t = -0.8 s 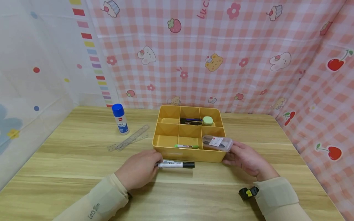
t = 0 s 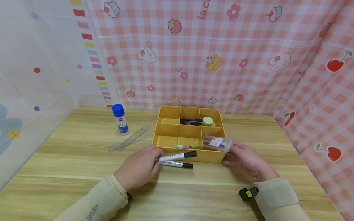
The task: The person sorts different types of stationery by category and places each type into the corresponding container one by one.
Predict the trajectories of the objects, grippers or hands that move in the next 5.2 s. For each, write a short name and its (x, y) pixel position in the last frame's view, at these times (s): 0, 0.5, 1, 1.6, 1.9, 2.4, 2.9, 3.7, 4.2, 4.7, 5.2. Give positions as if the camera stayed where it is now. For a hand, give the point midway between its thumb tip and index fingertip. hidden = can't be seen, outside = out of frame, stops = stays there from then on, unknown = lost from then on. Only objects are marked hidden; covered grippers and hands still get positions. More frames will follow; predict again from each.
white marker with black cap: (177, 157) (175, 152) (175, 150) (174, 149) stops

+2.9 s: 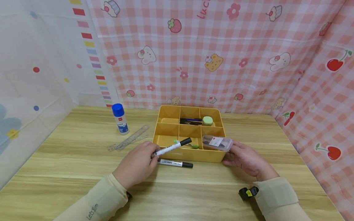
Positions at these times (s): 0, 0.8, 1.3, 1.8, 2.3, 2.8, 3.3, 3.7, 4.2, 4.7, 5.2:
white marker with black cap: (172, 147) (172, 147) (172, 147) (172, 146) (172, 146) (172, 146) (173, 144) (177, 144) (182, 144) stops
left hand: (160, 153) (160, 153) (160, 153) (160, 153) (160, 152) (161, 151) (164, 149) (168, 147) (173, 142) (178, 142) (181, 143)

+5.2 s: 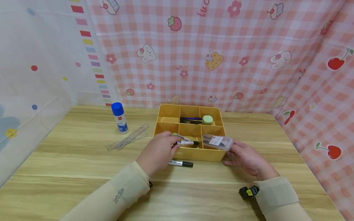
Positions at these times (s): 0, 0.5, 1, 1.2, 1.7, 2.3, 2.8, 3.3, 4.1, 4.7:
left hand: (181, 142) (181, 143) (180, 143) (180, 143) (180, 144) (175, 146) (174, 155) (174, 157) (173, 161) (168, 163)

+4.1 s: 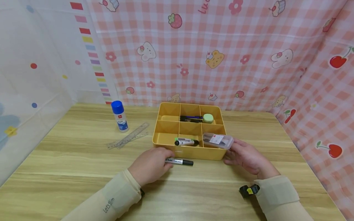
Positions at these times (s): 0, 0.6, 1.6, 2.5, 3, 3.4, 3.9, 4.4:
white marker with black cap: (178, 161) (177, 165) (178, 166) (182, 157) (182, 156) (183, 154) (183, 151) (183, 148)
left hand: (174, 159) (168, 162) (164, 162) (169, 160) (170, 157) (171, 156) (171, 154) (171, 152)

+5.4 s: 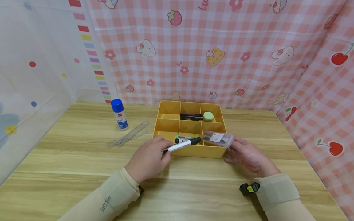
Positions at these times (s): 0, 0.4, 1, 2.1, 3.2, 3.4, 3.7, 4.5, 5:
left hand: (171, 148) (173, 146) (173, 144) (172, 143) (173, 142) (174, 141) (175, 142) (176, 140) (179, 139)

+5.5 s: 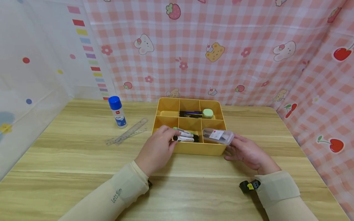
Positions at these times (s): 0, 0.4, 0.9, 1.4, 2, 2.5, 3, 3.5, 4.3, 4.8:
clear plastic ruler: (131, 131) (131, 131) (131, 131) (131, 131) (131, 131) (131, 130) (132, 130) (134, 129) (137, 118) (154, 126)
left hand: (178, 137) (176, 138) (171, 138) (154, 134) (135, 131) (129, 133) (126, 135) (125, 135) (128, 122) (143, 127)

